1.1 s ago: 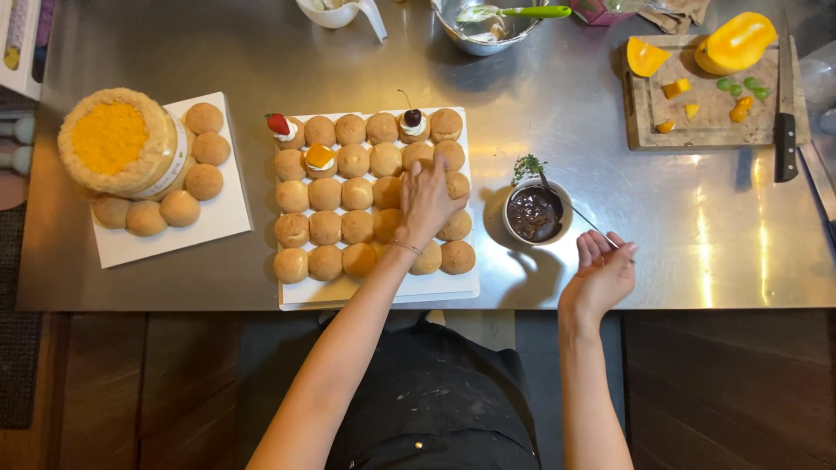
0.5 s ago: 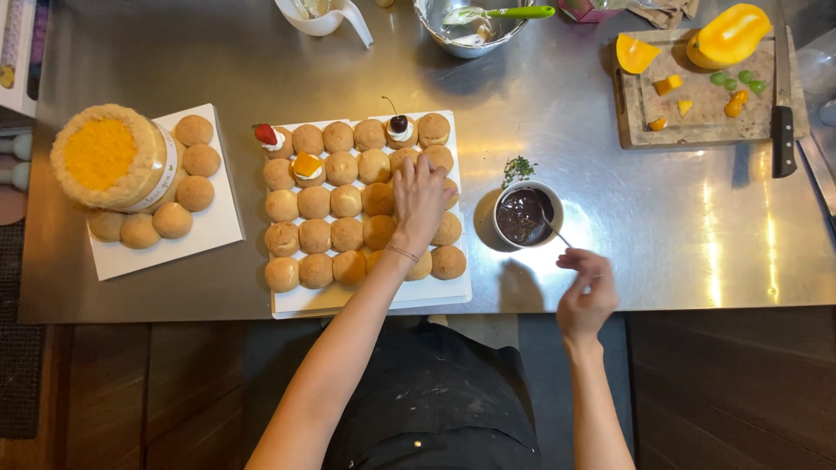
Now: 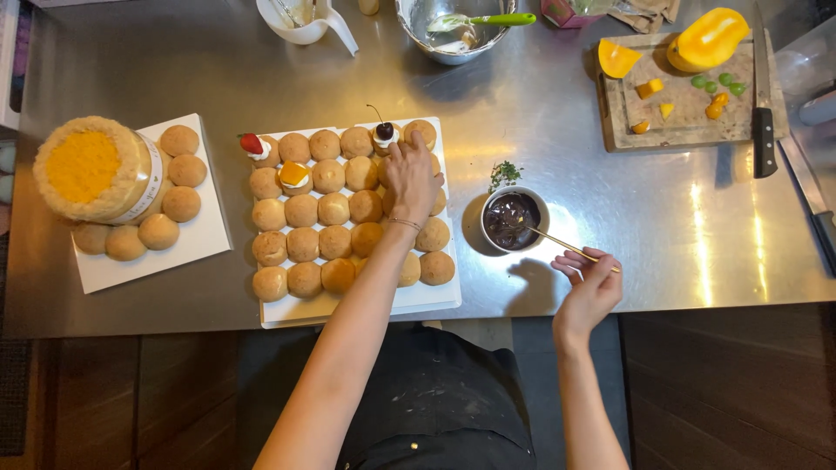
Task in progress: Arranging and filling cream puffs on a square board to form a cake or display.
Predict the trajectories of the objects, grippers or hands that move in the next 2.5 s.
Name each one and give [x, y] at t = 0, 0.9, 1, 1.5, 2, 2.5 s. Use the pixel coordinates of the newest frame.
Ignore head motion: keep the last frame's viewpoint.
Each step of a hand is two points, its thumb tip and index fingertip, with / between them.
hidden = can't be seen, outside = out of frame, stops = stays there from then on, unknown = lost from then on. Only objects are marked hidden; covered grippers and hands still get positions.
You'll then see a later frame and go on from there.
long metal spoon: [558, 242] [442, 189] [441, 188] [469, 170] [562, 237] [564, 255]
round golden cream puff: [409, 161] [368, 154] [369, 153] [394, 142] [433, 168] hidden
left hand: [440, 178]/[415, 142] [356, 148]/[369, 139] [366, 149]/[370, 136] [410, 151]/[387, 131] [443, 175]/[413, 145] [447, 171]/[437, 151]
right hand: [609, 257]/[586, 252] [447, 206]/[446, 196] [449, 203]/[448, 196] [505, 176]/[493, 175] [604, 256]/[584, 249] [590, 280]/[552, 302]

